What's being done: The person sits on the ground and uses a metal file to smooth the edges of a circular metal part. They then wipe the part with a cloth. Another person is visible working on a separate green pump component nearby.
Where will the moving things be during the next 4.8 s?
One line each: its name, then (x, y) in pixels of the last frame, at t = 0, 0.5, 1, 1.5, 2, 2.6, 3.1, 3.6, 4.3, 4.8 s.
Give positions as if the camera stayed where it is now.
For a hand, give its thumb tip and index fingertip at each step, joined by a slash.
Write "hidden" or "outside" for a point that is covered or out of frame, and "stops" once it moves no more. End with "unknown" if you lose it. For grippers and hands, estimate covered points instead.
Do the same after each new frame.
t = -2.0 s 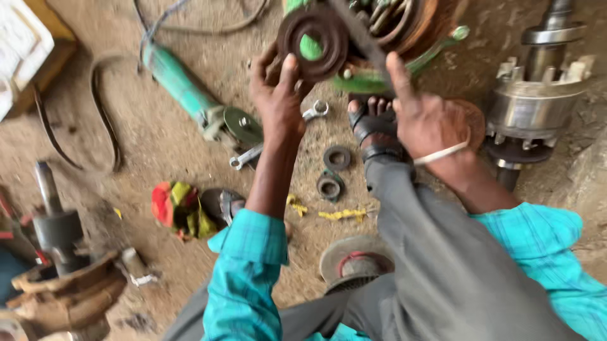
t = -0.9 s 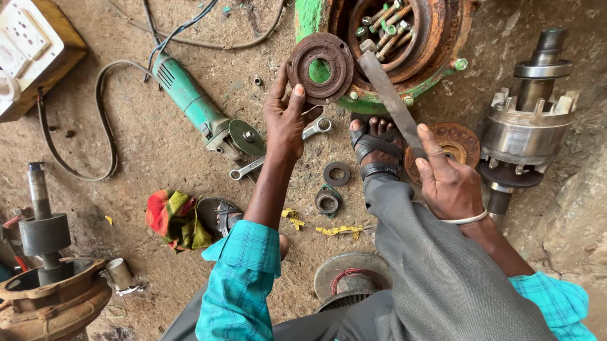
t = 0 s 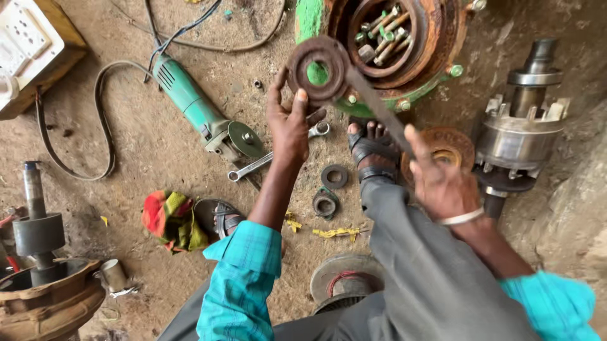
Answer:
flat metal file blade: (383, 114) (368, 104) (367, 105) (369, 108) (361, 87) (384, 73) (369, 73) (362, 104) (382, 125) (369, 93)
rusty brown round cover plate: (320, 71) (317, 73) (314, 73) (313, 74) (316, 81) (313, 87) (310, 82) (310, 85) (313, 82) (311, 79)
left hand: (300, 92)/(278, 70) (302, 93)/(279, 71) (299, 95)/(273, 72) (300, 96)/(274, 73) (303, 104)/(284, 90) (299, 108)/(287, 104) (301, 107)/(290, 106) (299, 104)/(289, 92) (301, 102)/(301, 100) (296, 97)/(295, 89)
right hand: (408, 163)/(410, 123) (399, 152)/(408, 112) (399, 151)/(406, 111) (404, 150)/(414, 113) (392, 138)/(403, 96) (382, 134)/(398, 99) (389, 141)/(400, 104) (390, 153)/(399, 117) (415, 173)/(413, 134) (406, 144)/(398, 105)

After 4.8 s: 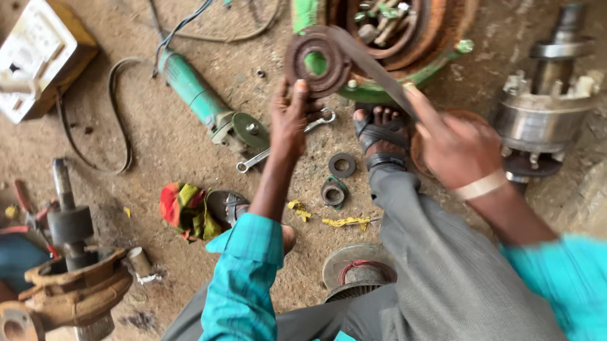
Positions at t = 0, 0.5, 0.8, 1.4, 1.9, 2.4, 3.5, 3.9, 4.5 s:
flat metal file blade: (376, 74) (372, 81) (362, 61) (354, 52) (354, 53) (404, 69) (404, 90) (378, 116) (387, 106)
rusty brown round cover plate: (317, 63) (306, 59) (302, 62) (300, 53) (302, 58) (321, 61) (322, 52) (316, 62) (320, 67)
left hand: (301, 83)/(301, 75) (285, 71)/(281, 59) (281, 69)/(268, 47) (275, 54)/(267, 27) (285, 77)/(264, 43) (286, 66)/(284, 45) (290, 52)/(295, 37) (289, 71)/(295, 66) (311, 92)/(307, 89)
right hand: (417, 127)/(407, 85) (420, 132)/(406, 91) (414, 104)/(389, 64) (408, 98)/(388, 57) (408, 105)/(391, 61) (431, 132)/(435, 84) (443, 130)/(432, 92) (402, 149)/(398, 104) (416, 142)/(415, 99)

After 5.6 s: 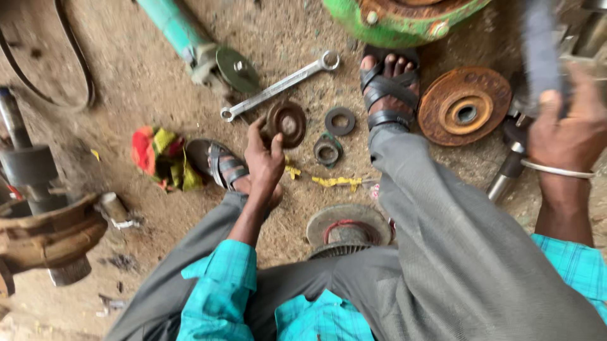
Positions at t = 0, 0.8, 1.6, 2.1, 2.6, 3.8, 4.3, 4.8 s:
flat metal file blade: (543, 52) (551, 73) (396, 127) (86, 233) (131, 197) (183, 158) (189, 172) (186, 169)
rusty brown round cover plate: (285, 124) (289, 97) stops
green oval flange with round collar: (327, 152) (330, 147) (352, 124) (91, 293) outside (99, 185) (56, 200) (76, 198)
left hand: (282, 134)/(265, 117) (340, 162)/(320, 129) (352, 117)/(350, 99) (137, 195)/(108, 149) (1, 221)/outside (92, 117)/(97, 85) (62, 137)/(51, 104) (75, 131)/(75, 96)
right hand: (550, 101)/(563, 71) (516, 126)/(537, 110) outside (168, 262)/(117, 222) (232, 239)/(190, 209) (258, 200)/(221, 162) (270, 215)/(240, 178) (257, 207)/(229, 170)

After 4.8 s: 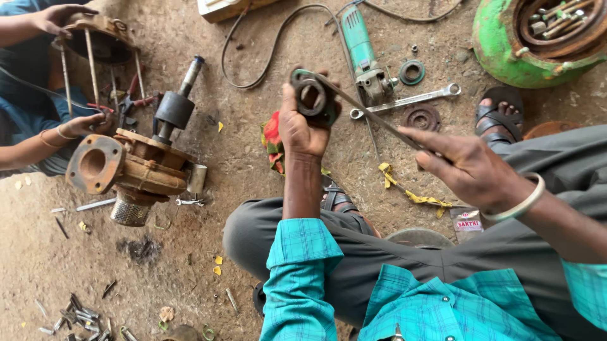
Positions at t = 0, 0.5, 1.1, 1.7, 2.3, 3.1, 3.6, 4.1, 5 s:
flat metal file blade: (373, 117) (381, 108) (398, 108) (412, 116) (423, 109) (424, 101) (431, 114) (414, 120) (405, 102)
green oval flange with round collar: (314, 98) (332, 89) (367, 101) (390, 128) (397, 125) (402, 116) (405, 112) (384, 109) (383, 105)
left hand: (285, 86)/(302, 66) (308, 87)/(322, 71) (349, 106)/(343, 85) (365, 126)/(377, 110) (374, 125)/(372, 106) (377, 121)/(381, 98) (381, 112)/(390, 93) (371, 117)/(387, 99) (362, 114)/(390, 95)
right hand: (417, 156)/(402, 128) (400, 157)/(397, 154) (395, 144)/(393, 137) (420, 166)/(424, 113) (424, 169)/(433, 114) (438, 162)/(447, 106) (439, 166)/(453, 105) (428, 172)/(437, 112) (427, 159)/(430, 103)

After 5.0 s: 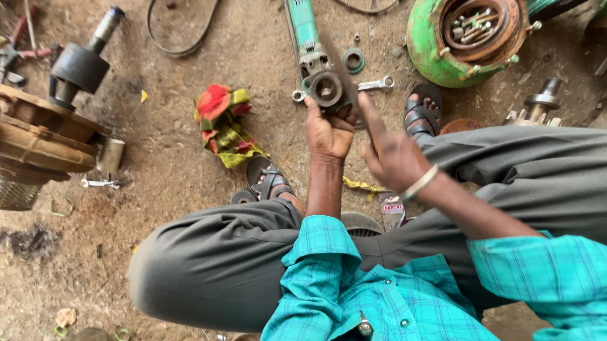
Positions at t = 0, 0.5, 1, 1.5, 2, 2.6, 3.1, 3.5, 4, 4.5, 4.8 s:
flat metal file blade: (347, 85) (348, 68) (345, 106) (353, 83) (366, 88) (344, 109) (356, 77) (358, 73) (358, 105) (401, 63) (351, 75)
green oval flange with round collar: (326, 90) (330, 88) (318, 107) (332, 104) (337, 98) (313, 106) (333, 103) (339, 97) (327, 93) (340, 96) (339, 95)
left hand: (306, 96)/(333, 80) (304, 100)/(330, 83) (297, 107)/(318, 84) (300, 103)/(318, 80) (312, 104)/(324, 80) (294, 108)/(308, 91) (310, 106)/(313, 88) (312, 101)/(321, 79) (314, 99)/(313, 80) (311, 95)/(330, 73) (310, 95)/(336, 74)
right hand: (364, 143)/(369, 89) (367, 132)/(369, 72) (373, 157)/(366, 103) (366, 141)/(370, 81) (370, 131)/(370, 82) (356, 158)/(364, 95) (365, 139)/(371, 82) (375, 137)/(378, 79) (364, 145)/(375, 85) (398, 116)/(414, 53) (378, 133)/(377, 81)

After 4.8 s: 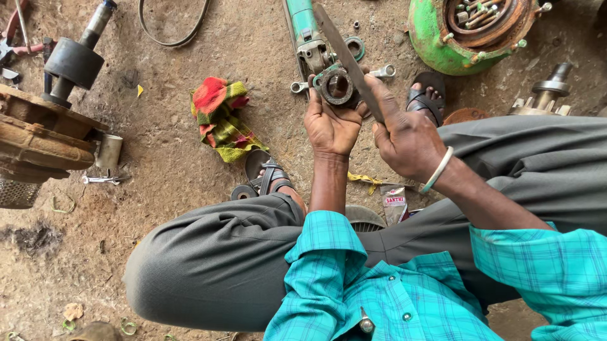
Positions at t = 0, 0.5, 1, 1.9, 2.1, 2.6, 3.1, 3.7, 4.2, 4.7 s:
flat metal file blade: (349, 64) (376, 48) (383, 44) (378, 70) (377, 71) (403, 62) (365, 66) (360, 65) (372, 55) (361, 69)
green oval flange with round collar: (338, 85) (357, 85) (366, 86) (352, 85) (352, 85) (351, 85) (348, 89) (342, 86) (350, 77) (344, 89)
left hand: (308, 86)/(334, 63) (323, 86)/(340, 69) (334, 82)/(354, 64) (323, 87)/(336, 63) (323, 88)/(333, 65) (324, 88)/(333, 63) (320, 90)/(328, 64) (313, 91)/(323, 64) (322, 90)/(327, 60) (318, 86)/(341, 68)
right hand: (377, 124)/(376, 69) (383, 109)/(397, 51) (393, 103)/(405, 43) (392, 121)/(396, 65) (393, 125)/(398, 70) (410, 107)/(417, 49) (387, 134)/(383, 81) (388, 125)/(386, 69) (380, 112)/(393, 55) (381, 128)/(388, 72)

